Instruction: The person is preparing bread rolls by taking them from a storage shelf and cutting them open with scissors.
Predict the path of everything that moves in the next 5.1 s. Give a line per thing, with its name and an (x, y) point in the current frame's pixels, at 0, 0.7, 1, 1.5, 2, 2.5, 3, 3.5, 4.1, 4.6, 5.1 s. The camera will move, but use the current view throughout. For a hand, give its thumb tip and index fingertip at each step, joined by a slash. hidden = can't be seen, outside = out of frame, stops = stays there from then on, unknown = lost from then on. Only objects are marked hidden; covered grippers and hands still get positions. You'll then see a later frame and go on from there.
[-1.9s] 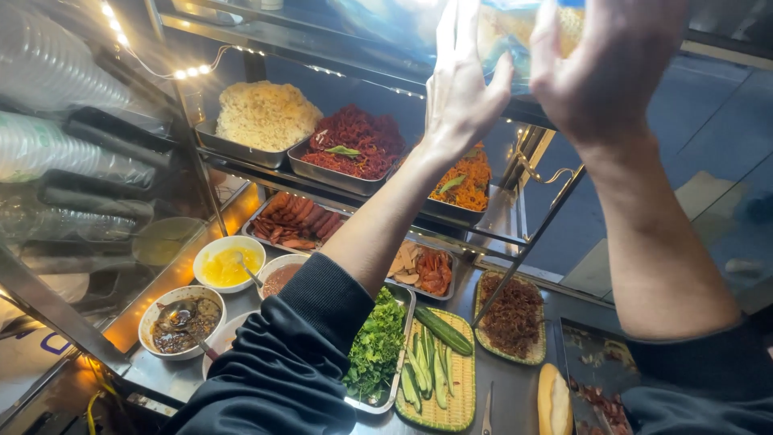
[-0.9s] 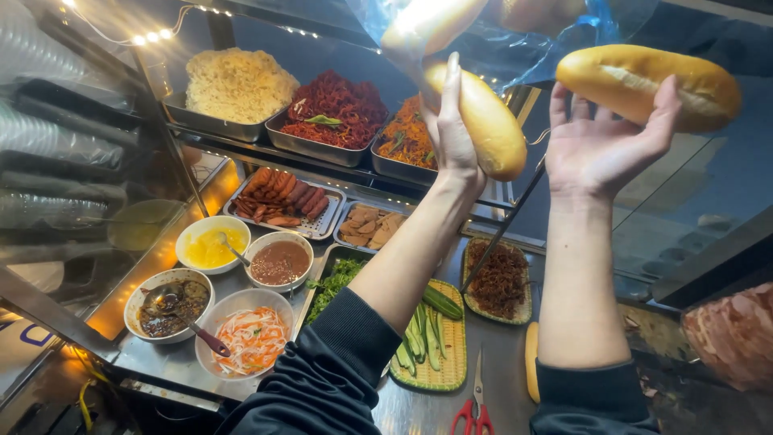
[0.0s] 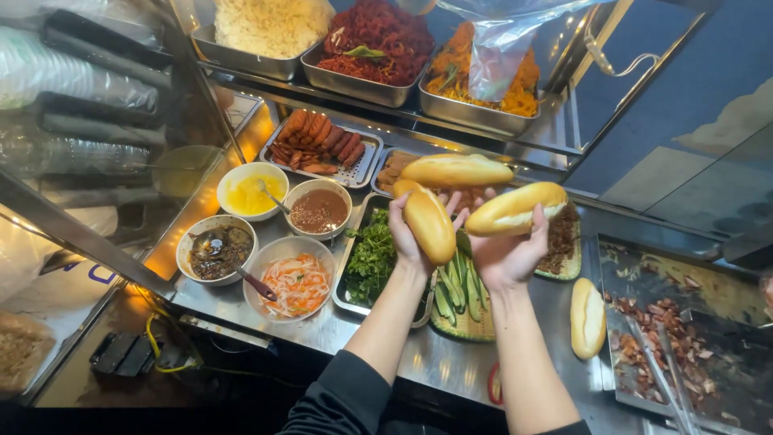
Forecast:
red-handled scissors: (495, 377) (495, 377) (515, 328) (519, 371) (488, 370) (482, 359) (481, 341) (492, 327) (578, 322) (678, 395) (678, 382)
golden bread roll: (426, 222) (405, 294) (407, 307) (409, 311) (431, 260) (442, 281) (439, 288) (445, 310) (472, 330) (551, 332) (546, 324)
golden bread roll: (517, 209) (457, 278) (457, 278) (457, 278) (457, 278) (457, 278) (457, 278) (457, 278) (457, 278) (457, 278) (463, 282)
golden bread roll: (457, 172) (434, 218) stops
left hand: (407, 189)/(427, 182) (396, 261)/(420, 273) (401, 270)/(428, 288) (403, 273)/(432, 297) (415, 225)/(432, 237) (426, 248)/(433, 252) (424, 254)/(436, 260) (439, 280)/(439, 274) (478, 301)/(474, 291) (552, 300)/(544, 309) (444, 309)/(469, 298)
right hand: (539, 199)/(510, 190) (492, 336)/(505, 331) (496, 391)/(520, 379) (498, 424)/(514, 402) (469, 421)/(440, 407) (466, 404)/(439, 394) (452, 379)/(431, 367) (452, 366)/(438, 372) (501, 360)/(472, 369) outside (544, 413)/(526, 413)

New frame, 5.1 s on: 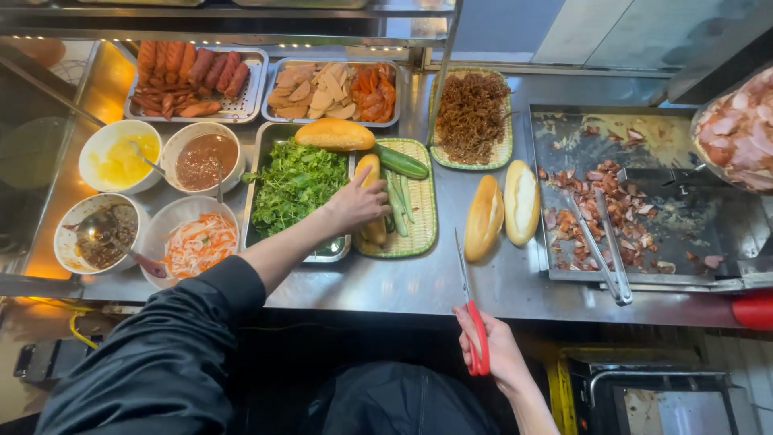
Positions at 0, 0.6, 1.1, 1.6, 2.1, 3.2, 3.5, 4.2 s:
red-handled scissors: (469, 298) (383, 301) (370, 315) (368, 282) (371, 263) (409, 246) (435, 279) (472, 283)
golden bread roll: (370, 198) (337, 198) (322, 184) (342, 199) (345, 217) (380, 224) (391, 212) (449, 213)
left hand: (363, 230)/(388, 212) (311, 162)/(343, 169) (291, 151)/(309, 150) (313, 170)/(331, 170) (327, 186)/(334, 176) (373, 205)/(375, 185) (388, 185)/(379, 180) (374, 162)/(386, 121)
right hand: (458, 312)/(448, 313) (378, 318)/(363, 312) (368, 329)/(350, 328) (352, 305)/(351, 300) (371, 275)/(353, 283) (410, 256)/(388, 268) (428, 286)/(415, 300) (457, 295)/(453, 298)

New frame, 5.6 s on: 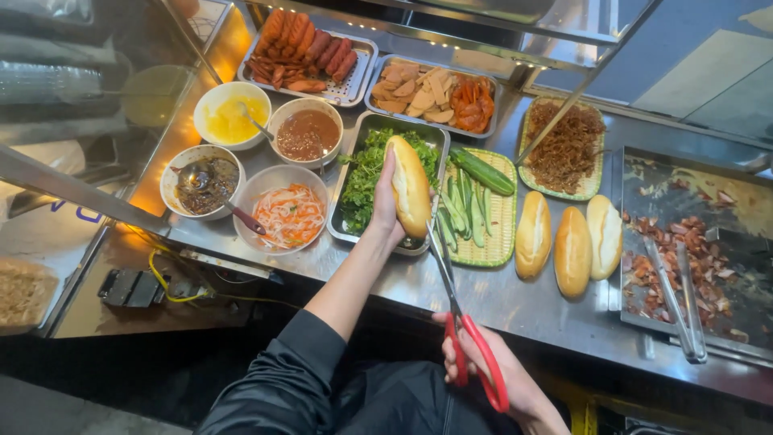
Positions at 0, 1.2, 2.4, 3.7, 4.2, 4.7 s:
red-handled scissors: (455, 308) (452, 285) (480, 263) hidden (527, 266) (548, 242)
golden bread roll: (409, 186) (436, 207) (455, 235) (562, 223) stops
golden bread roll: hidden hidden hidden outside outside (466, 251)
left hand: (391, 151)/(415, 158) (413, 175)/(420, 176) (462, 223)/(456, 194) outside (345, 1)/outside (430, 255)/(439, 199)
right hand: (455, 326)/(433, 314) (437, 301)/(430, 308) (500, 267)/(453, 276) unknown

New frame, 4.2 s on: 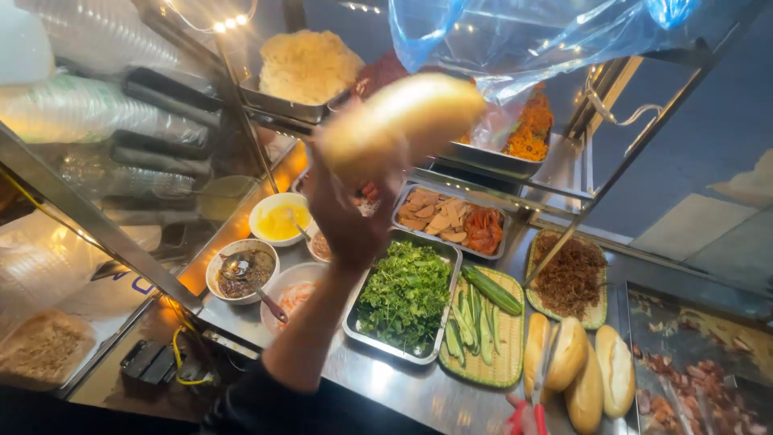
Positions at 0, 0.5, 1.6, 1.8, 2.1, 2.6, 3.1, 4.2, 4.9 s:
red-handled scissors: (536, 393) (550, 366) (464, 429) (464, 403) (453, 398) (465, 384) (484, 386) (546, 431) hidden
golden bread roll: (401, 123) (470, 365) (430, 292) (452, 321) (443, 311) (451, 334) (448, 337) (530, 324) (516, 331)
blue plastic bread bag: (525, 36) hidden hidden hidden hidden hidden hidden hidden (546, 5)
left hand: (385, 170)/(310, 135) (435, 364)/(446, 311) (408, 262)/(420, 264) (433, 289)/(440, 290) (421, 279)/(435, 280) (438, 303)/(436, 293) (437, 308)/(433, 298) (524, 300)/(511, 305) outside
right hand: (522, 395)/(510, 391) (539, 382)/(517, 366) outside (458, 418)/(442, 403) (440, 415)/(427, 406) (455, 400)/(441, 408) (496, 396)/(455, 414) outside unknown

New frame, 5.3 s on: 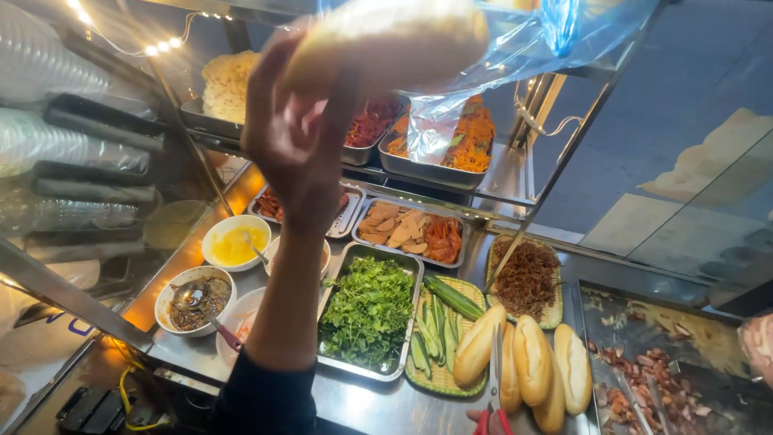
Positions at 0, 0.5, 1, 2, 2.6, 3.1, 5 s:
red-handled scissors: hidden (499, 353) (487, 359) (405, 426) (395, 405) (408, 392) (565, 406)
golden bread roll: (386, 46) (424, 363) (409, 343) (369, 303) (379, 324) (389, 347) (503, 341)
blue plastic bread bag: (513, 48) (513, 48) hidden hidden hidden hidden (510, 11)
left hand: (348, 83)/(310, 51) (364, 362)/(365, 338) (360, 325)/(337, 304) (342, 284)/(342, 278) (351, 301)/(351, 294) (367, 322)/(366, 308) outside

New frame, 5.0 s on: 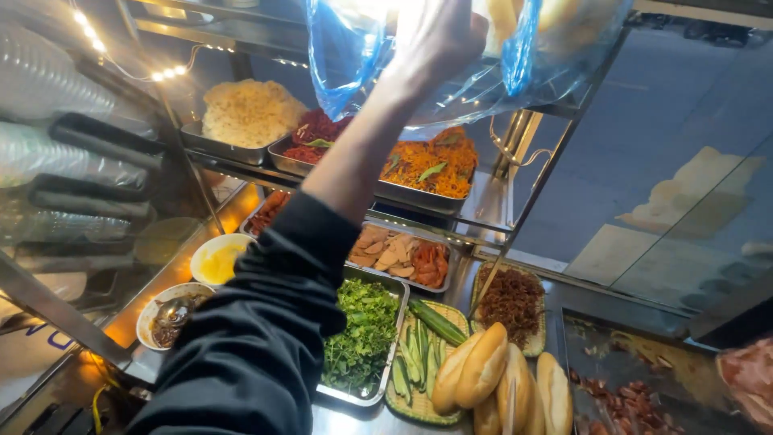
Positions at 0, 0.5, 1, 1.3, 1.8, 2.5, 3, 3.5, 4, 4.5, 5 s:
red-handled scissors: (510, 417) (445, 434) outside outside outside (377, 429) (380, 424) (407, 419) (551, 430) (566, 427) (603, 421)
golden bread roll: hidden hidden (355, 237) (316, 320) (317, 314) (319, 334) (321, 344) (343, 357) (524, 369) (542, 382) (542, 382)
blue plastic bread bag: (471, 60) (433, 122) (394, 186) (394, 186) (394, 186) (394, 186) (394, 186) (394, 186) (394, 186) (450, 54) (458, 70)

